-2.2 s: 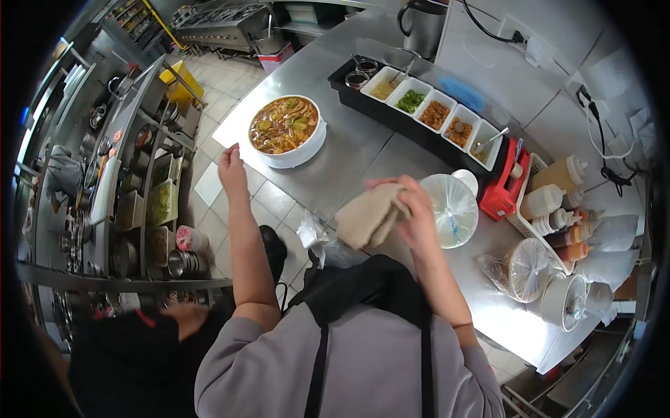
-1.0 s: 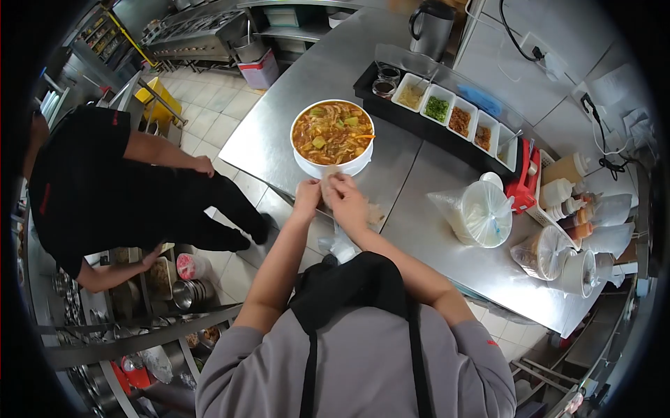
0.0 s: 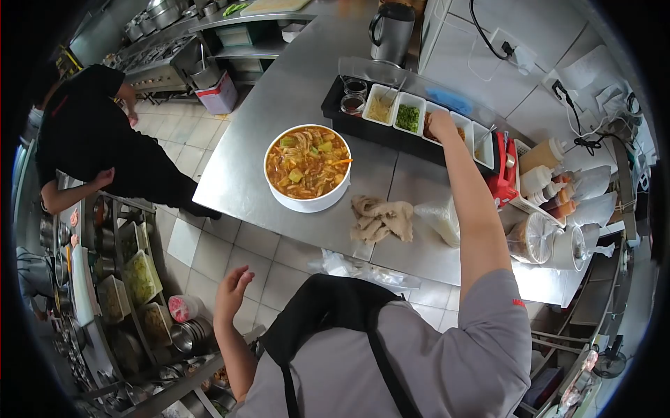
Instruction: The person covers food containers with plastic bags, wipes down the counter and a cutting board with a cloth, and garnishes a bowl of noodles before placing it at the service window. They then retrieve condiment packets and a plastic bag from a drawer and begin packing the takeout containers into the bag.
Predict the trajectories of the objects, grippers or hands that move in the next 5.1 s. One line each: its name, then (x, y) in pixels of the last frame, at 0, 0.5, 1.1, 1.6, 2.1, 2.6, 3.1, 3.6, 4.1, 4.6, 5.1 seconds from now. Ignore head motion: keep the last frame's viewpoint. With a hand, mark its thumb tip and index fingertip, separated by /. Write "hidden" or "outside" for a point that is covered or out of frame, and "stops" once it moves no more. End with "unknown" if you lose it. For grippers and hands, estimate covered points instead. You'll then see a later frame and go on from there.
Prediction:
white bowl of noodles with underplate: (308, 165) (308, 165) (308, 165) (308, 165) (308, 165) (308, 165) (309, 165) (309, 166) (354, 217) (510, 331) (567, 321)
left hand: (248, 274)/(248, 268) (250, 266)/(250, 257) (243, 267)/(244, 256) (231, 268)/(232, 258) (215, 261)/(220, 251) (225, 188)/(233, 184) (271, 140)/(278, 154) (269, 138)/(283, 153) (294, 175)/(308, 185) (494, 292)/(490, 292) (572, 291)/(564, 298)
right hand: (432, 121)/(433, 122) (398, 107)/(396, 103) (310, 145)/(306, 140) (404, 115)/(402, 115) (345, 126)/(340, 122) (311, 152)/(303, 147) (364, 201)/(366, 193) (339, 191)/(344, 187) (388, 253)/(384, 232) (515, 355)/(510, 337) (567, 347)/(563, 339)

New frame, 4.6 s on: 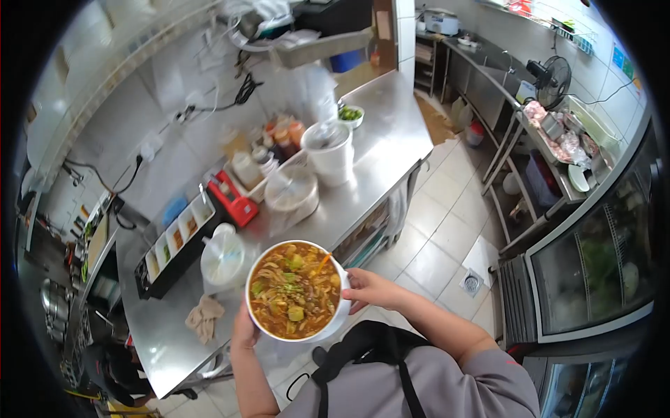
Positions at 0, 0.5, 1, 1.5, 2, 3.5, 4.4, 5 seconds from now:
white bowl of noodles with underplate: (297, 291) (420, 163) (441, 100) (407, 80) (374, 75) (360, 77) stops
white paper order ticket: hidden hidden outside outside outside outside (457, 85) (329, 41)
left hand: (243, 292)/(262, 287) (375, 153)/(388, 164) (410, 96)/(417, 105) (382, 83)/(385, 90) (354, 82)/(356, 88) (392, 89)/(387, 98) (468, 98)/(470, 90) (318, 53)/(318, 44)
right hand: (340, 293)/(337, 280) (456, 172)/(450, 171) (464, 104)/(457, 108) (424, 77)/(419, 84) (386, 68)/(381, 75) outside (354, 32)/(343, 19) (285, 21)/(278, 21)

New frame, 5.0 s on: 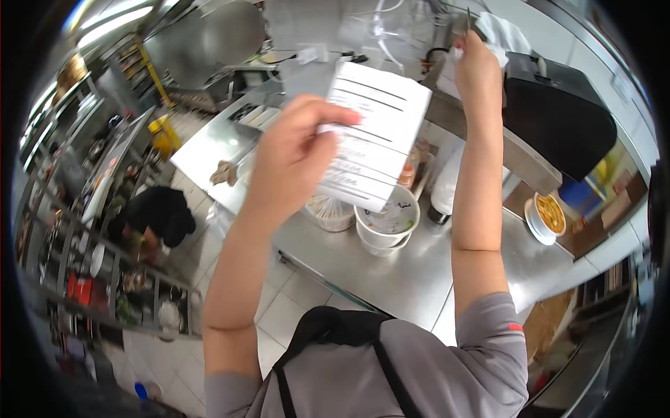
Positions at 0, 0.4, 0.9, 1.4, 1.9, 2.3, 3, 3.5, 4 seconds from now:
white paper order ticket: (372, 134) (505, 24) hidden hidden hidden hidden hidden hidden hidden
clear plastic storage drawer bin: hidden hidden hidden hidden (338, 292) (334, 307) stops
white towel: hidden hidden hidden hidden (391, 325) (377, 340) (371, 327) stops
left hand: (332, 138)/(352, 122) (463, 71)/(463, 67) (278, 223)/(295, 209) (233, 287)/(235, 279) (273, 319)/(275, 310) (319, 317)/(324, 312) (347, 318)/(350, 316) (341, 310)/(345, 301) (342, 313)/(347, 301)
right hand: (466, 48)/(462, 42) outside (449, 99)/(459, 91) (353, 288)/(350, 285) (356, 304)/(353, 299) (370, 354)/(369, 349) (380, 350)/(384, 346) (356, 314)/(360, 315) (356, 316)/(359, 314)

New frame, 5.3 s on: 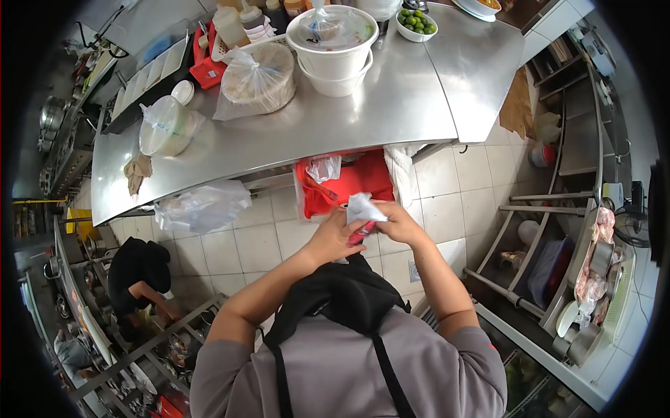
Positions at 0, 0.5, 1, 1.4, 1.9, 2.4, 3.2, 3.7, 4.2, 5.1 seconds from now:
translucent plastic bag with pink print: (362, 215) (360, 264) (328, 168) hidden hidden hidden hidden hidden hidden hidden
white plastic bag with red print: hidden hidden hidden (326, 190) (338, 188) (366, 207) (342, 173) hidden hidden hidden
red fabric takeout bag: (351, 183) (351, 183) (351, 183) (356, 173) (365, 176) (365, 176) (353, 181) (357, 170) (364, 163) (364, 163)
left hand: (365, 248)/(365, 214) (356, 252)/(353, 243) (319, 176)/(315, 169) (306, 195)/(304, 189) (342, 212)/(336, 197) (362, 211)/(360, 200) (327, 165)/(327, 162) (325, 136)/(325, 134) (321, 135)/(320, 132) (327, 174)/(326, 169)
right hand: (376, 222)/(367, 216) (386, 278)/(371, 253) (364, 143)/(365, 142) (360, 169)/(372, 162) (345, 180)/(335, 182) (367, 202)/(368, 196) (372, 164)/(367, 160) (374, 177)/(377, 177) (369, 176)/(370, 167) (382, 182)/(382, 173)

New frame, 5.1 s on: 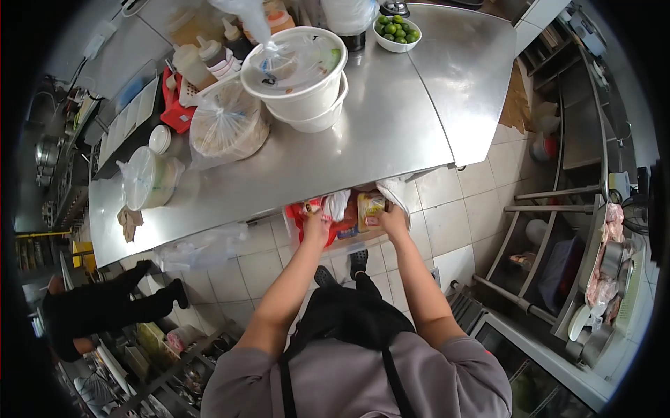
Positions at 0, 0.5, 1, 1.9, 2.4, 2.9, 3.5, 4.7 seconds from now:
clear plastic storage drawer bin: (340, 222) (340, 222) (340, 222) (340, 222) (340, 222) (340, 222) (340, 222) (349, 191)
white plastic bag with handles and red lettering: (335, 205) (313, 216) (348, 211) (333, 235) (299, 248) (330, 296) hidden hidden
yellowish condiment packet: (371, 209) (341, 236) (343, 249) hidden hidden hidden hidden hidden
left hand: (319, 207)/(317, 201) (308, 229)/(321, 230) (342, 208)/(332, 209) (333, 272)/(321, 237) (306, 279)/(266, 243) (315, 292)/(325, 290) (320, 264)/(332, 266) (367, 211)/(372, 206)
right hand: (376, 213)/(375, 202) (338, 237)/(338, 234) (354, 256)/(344, 252) (328, 251)/(324, 243) (319, 265)/(314, 250) (341, 307)/(321, 276) (302, 175)/(299, 174) (371, 186)/(379, 181)

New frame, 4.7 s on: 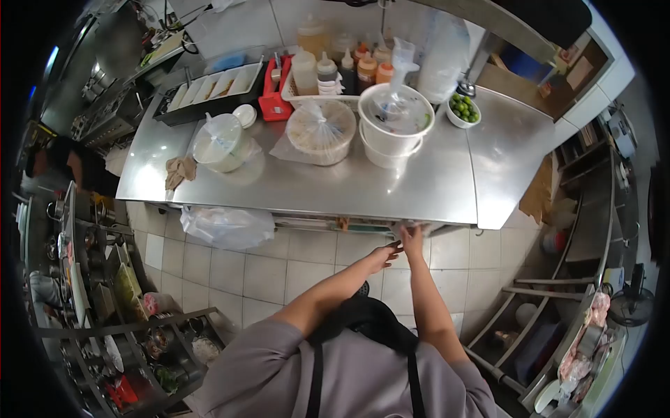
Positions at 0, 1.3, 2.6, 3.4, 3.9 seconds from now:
clear plastic storage drawer bin: (385, 226) (366, 248) stops
left hand: (395, 246)/(399, 244) (370, 247)/(364, 246) (352, 247)/(352, 238) (350, 232)/(351, 233) (381, 256)/(381, 244)
right hand: (404, 228)/(411, 225) (368, 263)/(363, 263) (371, 248)/(372, 247) (370, 233)/(368, 234) (371, 232)/(370, 226)

